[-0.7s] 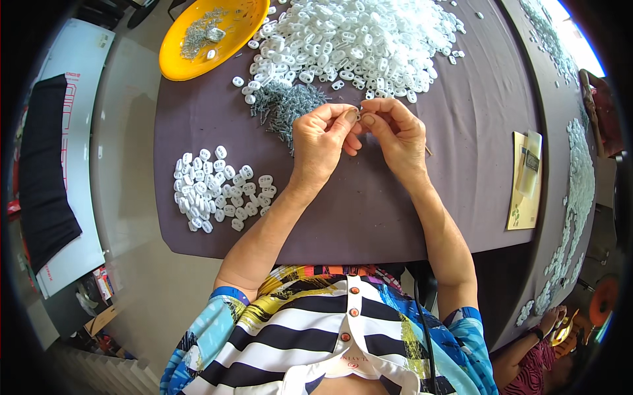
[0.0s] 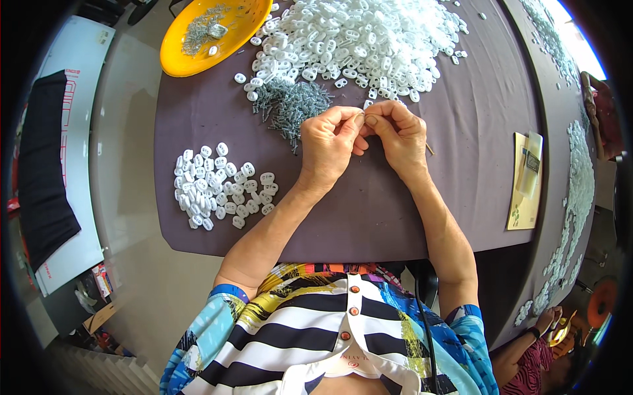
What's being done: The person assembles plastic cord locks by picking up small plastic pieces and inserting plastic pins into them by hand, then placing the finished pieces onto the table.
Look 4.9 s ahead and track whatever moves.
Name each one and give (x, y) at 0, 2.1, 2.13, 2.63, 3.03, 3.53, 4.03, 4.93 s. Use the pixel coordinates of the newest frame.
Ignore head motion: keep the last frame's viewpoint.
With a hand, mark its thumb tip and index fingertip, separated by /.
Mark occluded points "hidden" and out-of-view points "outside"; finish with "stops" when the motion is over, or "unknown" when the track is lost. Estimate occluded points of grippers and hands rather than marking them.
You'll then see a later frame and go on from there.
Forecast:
small gray pin: (363, 115) (347, 96) (346, 95) (342, 92) (344, 92) (349, 96) (354, 107) (356, 107)
white oval plastic cord lock piece: hidden hidden hidden hidden (356, 70) (368, 78) (363, 98) (361, 99)
left hand: (361, 113)/(366, 115) (342, 97)/(346, 99) (341, 96)/(345, 98) (339, 93)/(342, 94) (341, 92)/(344, 94) (344, 96)/(347, 98) (350, 105)/(352, 105) (352, 105)/(355, 108)
right hand: (371, 115)/(367, 115) (362, 70)/(359, 62) (360, 69)/(356, 61) (361, 69)/(356, 63) (361, 69)/(358, 59) (371, 83)/(368, 77) (372, 98)/(366, 90) (370, 101)/(364, 93)

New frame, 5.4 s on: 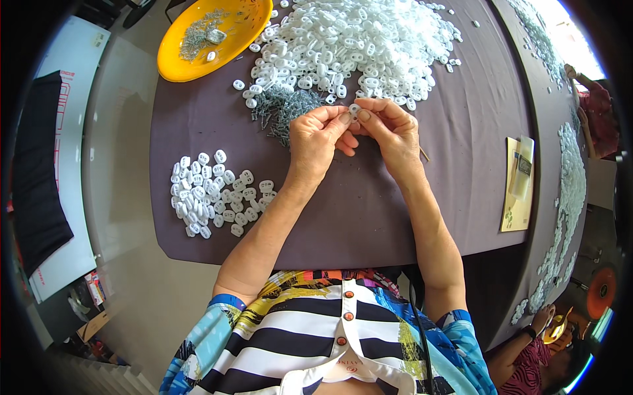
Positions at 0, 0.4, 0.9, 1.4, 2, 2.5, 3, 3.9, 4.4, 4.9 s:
left hand: (349, 112)/(355, 113) (346, 111)/(353, 112) (350, 108)/(354, 118) (344, 106)/(347, 117) (346, 107)/(347, 121) (345, 107)/(348, 118) (345, 107)/(349, 120) (346, 112)/(347, 123) (347, 113)/(352, 122) (347, 116)/(351, 127)
right hand: (363, 114)/(357, 102) (354, 121)/(356, 102) (357, 130)/(350, 107) (346, 130)/(346, 102) (345, 133)/(346, 106) (347, 131)/(347, 104) (350, 129)/(347, 99) (355, 131)/(349, 110) stops

